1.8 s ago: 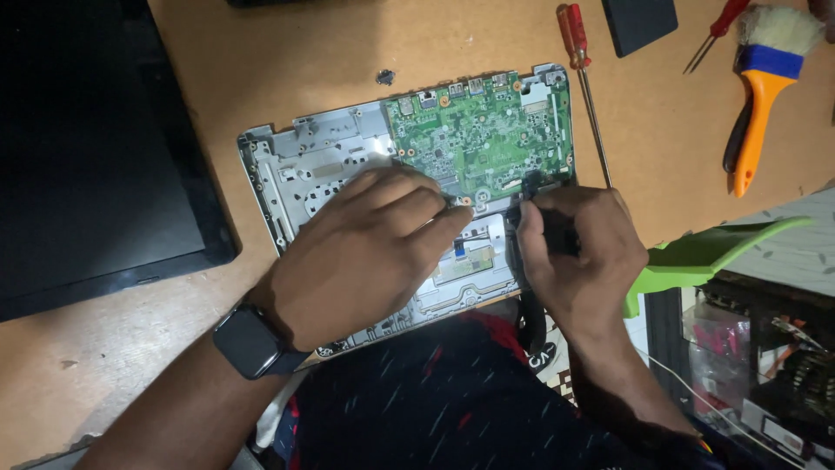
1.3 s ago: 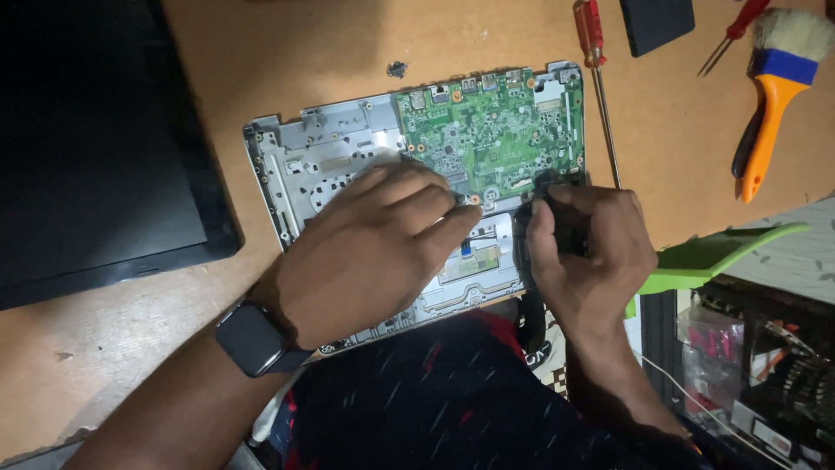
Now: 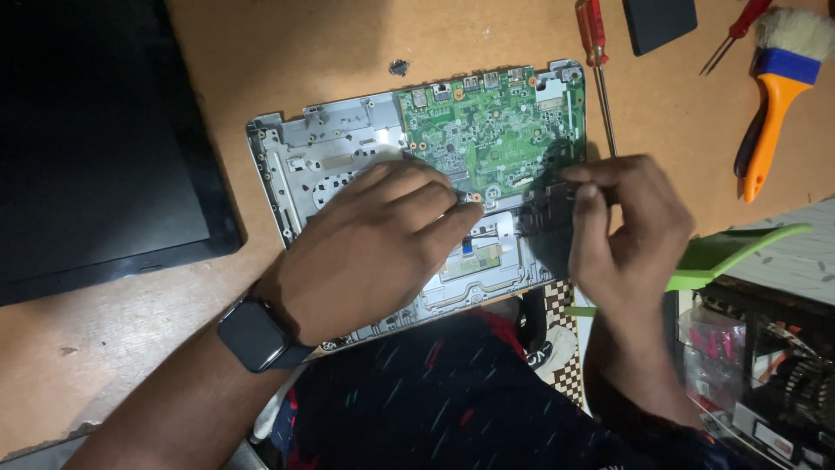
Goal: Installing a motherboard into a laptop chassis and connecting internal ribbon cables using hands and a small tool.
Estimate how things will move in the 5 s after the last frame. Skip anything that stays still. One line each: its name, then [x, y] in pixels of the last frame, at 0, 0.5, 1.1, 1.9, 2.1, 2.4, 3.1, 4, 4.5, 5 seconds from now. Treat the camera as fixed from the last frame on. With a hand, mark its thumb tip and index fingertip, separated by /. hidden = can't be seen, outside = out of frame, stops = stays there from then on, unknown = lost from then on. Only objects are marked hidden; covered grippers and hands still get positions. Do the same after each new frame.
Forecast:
narrow black ribbon cable with blue tab: [569, 195] [551, 193] [564, 192] [545, 183] [542, 187] [545, 184] [548, 188] [548, 188] stops
right hand: [591, 182]/[568, 184] [547, 182]/[549, 165] [590, 192]/[591, 189] [546, 204]/[557, 205] [535, 206]/[552, 204] [541, 202]/[555, 197] [544, 205]/[559, 195] [548, 195]/[557, 187] [549, 191]/[553, 194] [548, 189]/[556, 195]

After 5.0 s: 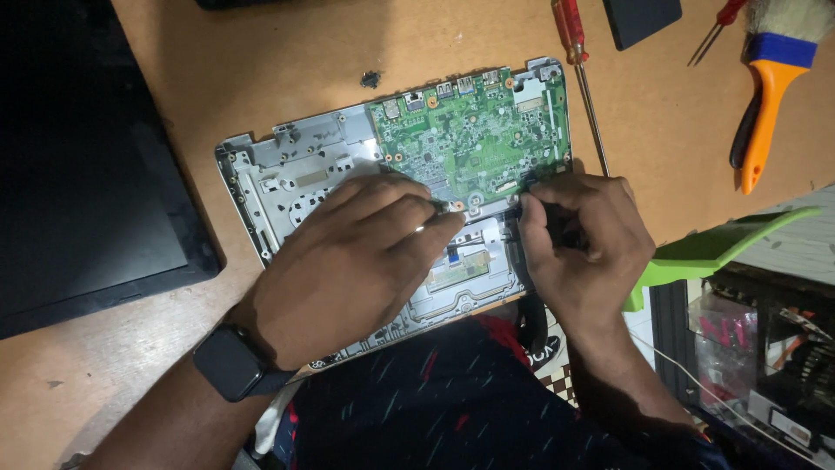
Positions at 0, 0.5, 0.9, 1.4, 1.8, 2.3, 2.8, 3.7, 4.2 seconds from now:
right hand: [529, 195]/[537, 200] [529, 194]/[536, 195] [528, 193]/[537, 191] [517, 193]/[534, 190] [520, 192]/[533, 189] [530, 191]/[533, 184] [526, 180]/[542, 182] [534, 186]/[549, 190] [533, 182]/[546, 189]

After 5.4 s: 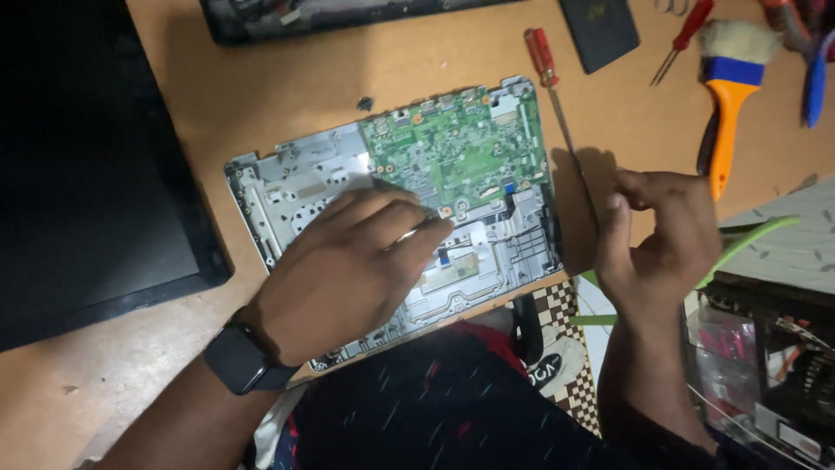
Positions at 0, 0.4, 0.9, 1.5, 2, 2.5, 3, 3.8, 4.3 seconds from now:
left hand: [424, 244]/[445, 227] [397, 241]/[428, 234] [310, 369]/[317, 357] [212, 394]/[221, 379] [227, 400]/[229, 385] [238, 404]/[241, 381] [241, 405]/[241, 377] [242, 425]/[251, 393] [252, 402]/[267, 374]
right hand: [621, 187]/[618, 182] [617, 180]/[602, 161] [628, 190]/[620, 174] [617, 201]/[611, 174] [620, 195]/[606, 171] [609, 190]/[598, 173] [606, 190]/[598, 171] [606, 189]/[596, 174] [584, 176]/[591, 166]

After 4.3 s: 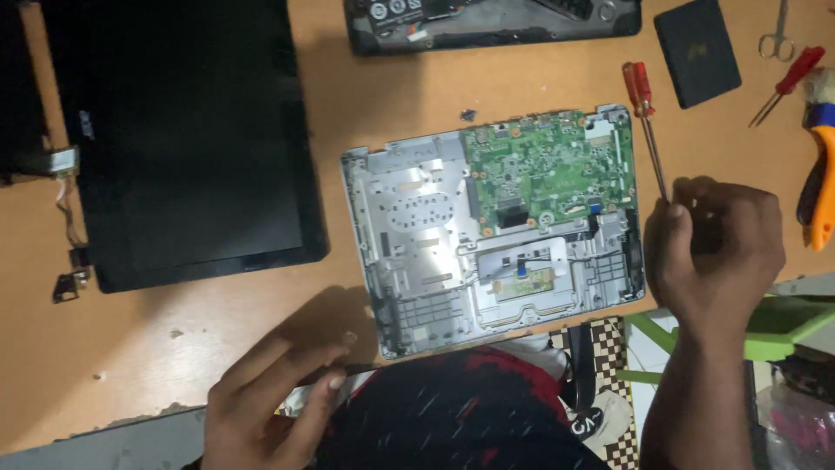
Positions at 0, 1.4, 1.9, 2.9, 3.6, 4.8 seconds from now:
left hand: [333, 373]/[348, 350] [505, 276]/[513, 228] [499, 256]/[500, 204] [495, 243]/[498, 200] [479, 235]/[496, 206] [474, 236]/[493, 200]
right hand: [676, 201]/[682, 193] [550, 212]/[538, 193] [539, 219]/[535, 195] [535, 223]/[533, 209] [516, 220]/[518, 206] [519, 219]/[522, 209]

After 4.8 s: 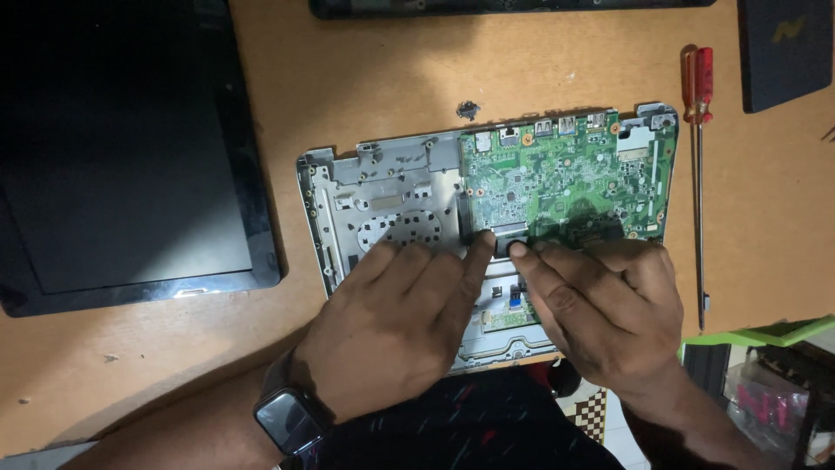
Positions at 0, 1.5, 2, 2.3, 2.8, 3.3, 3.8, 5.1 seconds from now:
left hand: [458, 282]/[487, 239] [453, 283]/[486, 239] [454, 281]/[485, 241] [454, 281]/[485, 240] [455, 281]/[484, 239] [451, 281]/[483, 241] [462, 288]/[486, 248] [433, 221]/[460, 242]
right hand: [516, 253]/[522, 248] [500, 254]/[519, 252] [513, 252]/[515, 245] [509, 250]/[514, 244] [510, 265]/[514, 244] [523, 271]/[513, 242] [525, 281]/[512, 247] [576, 301]/[575, 269]

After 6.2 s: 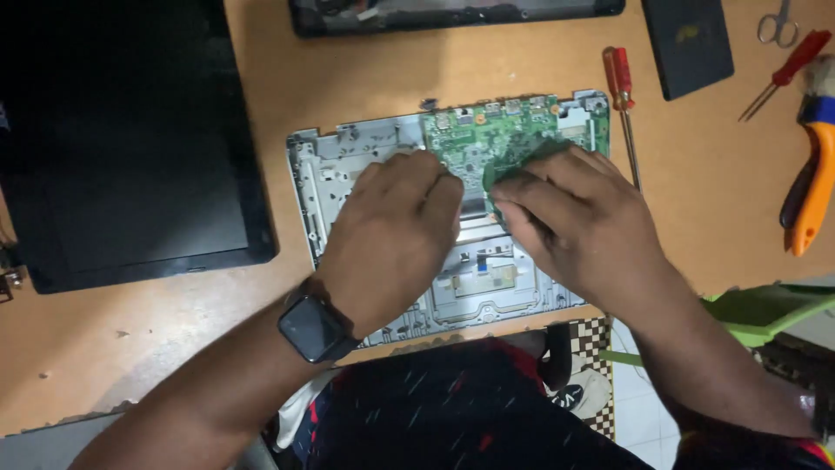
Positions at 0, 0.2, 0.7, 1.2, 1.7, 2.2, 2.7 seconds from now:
left hand: [443, 189]/[443, 205] [417, 200]/[438, 211] [431, 197]/[446, 210] [430, 197]/[451, 200] [432, 199]/[432, 212] [407, 185]/[405, 170] [423, 214]/[421, 198]
right hand: [498, 198]/[502, 190] [485, 192]/[489, 190] [477, 188]/[490, 199] [664, 181]/[670, 171] [688, 191]/[681, 182] [675, 190]/[672, 171] [680, 190]/[668, 176]

